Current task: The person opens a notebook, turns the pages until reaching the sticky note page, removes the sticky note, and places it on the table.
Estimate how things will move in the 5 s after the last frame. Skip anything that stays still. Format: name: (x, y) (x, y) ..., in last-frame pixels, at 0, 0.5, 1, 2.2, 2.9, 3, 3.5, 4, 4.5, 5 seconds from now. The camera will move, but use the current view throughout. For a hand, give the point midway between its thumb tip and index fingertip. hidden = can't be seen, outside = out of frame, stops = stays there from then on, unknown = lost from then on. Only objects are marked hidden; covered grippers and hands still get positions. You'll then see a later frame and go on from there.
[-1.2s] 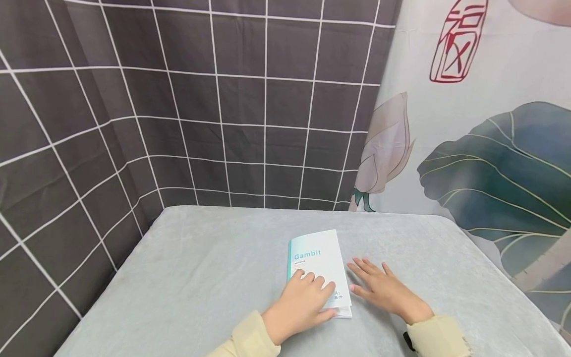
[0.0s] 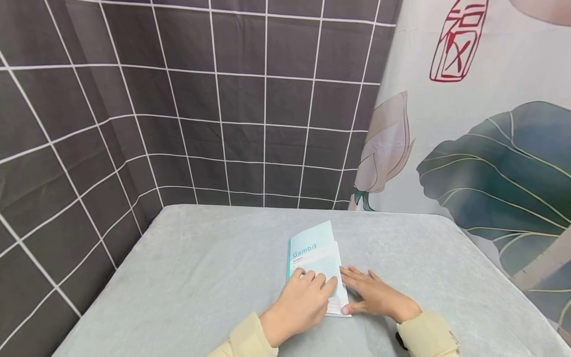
white notebook with teal spine: (318, 270) (317, 270) (318, 272) (296, 272) (288, 274) stops
left hand: (335, 292) (328, 279) (314, 268) (261, 246) (250, 259) (250, 261) (252, 265) stops

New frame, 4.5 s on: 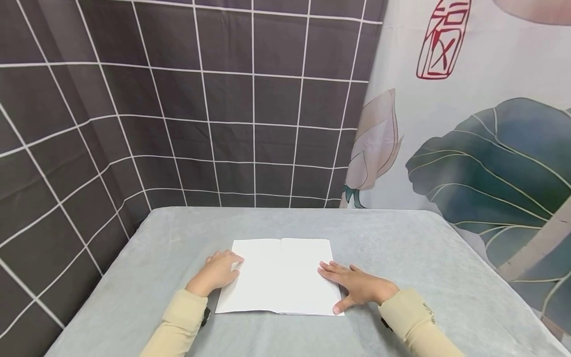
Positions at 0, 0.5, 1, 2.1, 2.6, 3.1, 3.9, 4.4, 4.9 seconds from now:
white notebook with teal spine: (281, 276) (281, 275) (281, 275) (289, 273) (289, 271) stops
left hand: (243, 268) (243, 268) (244, 264) (271, 268) (290, 288) (302, 302) (298, 300) (292, 296) (292, 287)

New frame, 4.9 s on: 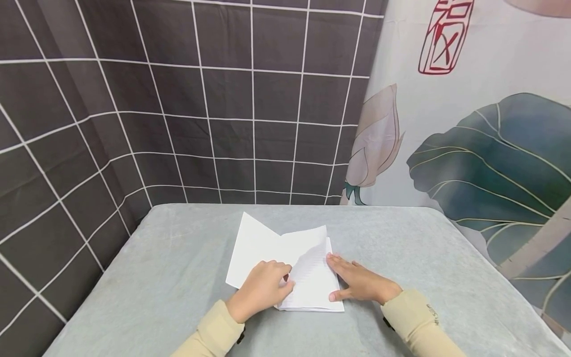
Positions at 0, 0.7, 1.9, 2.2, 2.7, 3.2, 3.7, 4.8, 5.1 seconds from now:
left hand: (291, 284) (279, 251) (251, 239) (245, 239) (236, 244) (232, 251) (231, 255) (232, 241) (236, 236)
right hand: (333, 278) (332, 278) (321, 282) (324, 285) (326, 289) unknown

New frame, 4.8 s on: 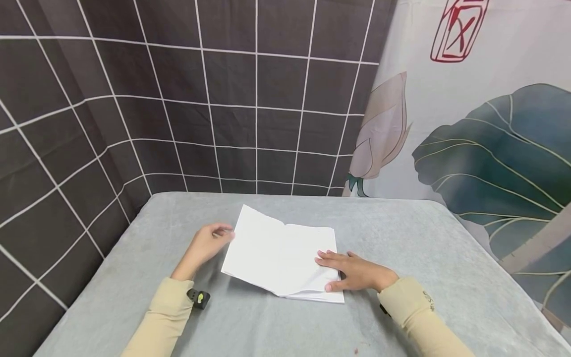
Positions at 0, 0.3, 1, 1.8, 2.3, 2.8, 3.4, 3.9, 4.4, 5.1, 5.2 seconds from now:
left hand: (234, 232) (238, 228) (279, 243) (309, 281) (307, 285) (307, 286) (309, 287) (309, 282) (308, 278) (304, 271) (304, 269)

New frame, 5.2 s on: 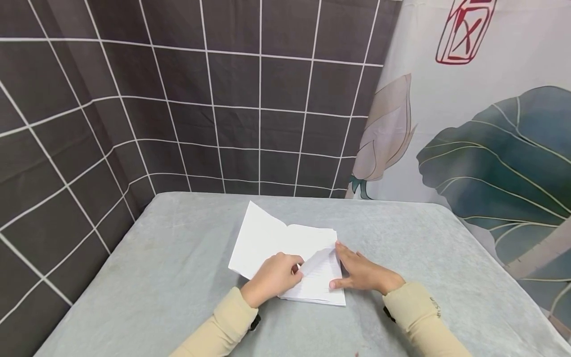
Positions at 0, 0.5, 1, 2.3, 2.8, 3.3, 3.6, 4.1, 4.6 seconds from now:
left hand: (306, 271) (302, 262) (294, 242) (259, 234) (242, 242) (236, 245) stops
right hand: (337, 265) (337, 265) (331, 270) (329, 279) unknown

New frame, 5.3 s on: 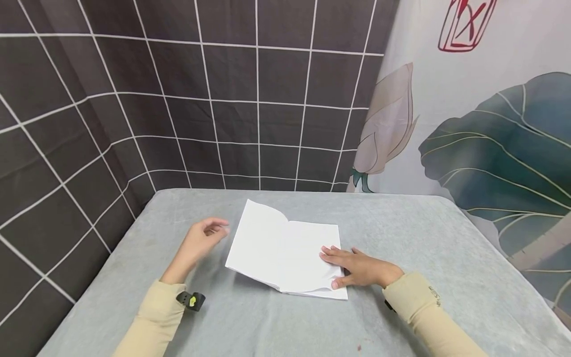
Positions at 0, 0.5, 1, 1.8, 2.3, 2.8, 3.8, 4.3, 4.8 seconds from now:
left hand: (230, 229) (276, 243) (316, 266) (328, 285) (326, 284) (323, 285) (310, 266) (293, 245) (269, 234)

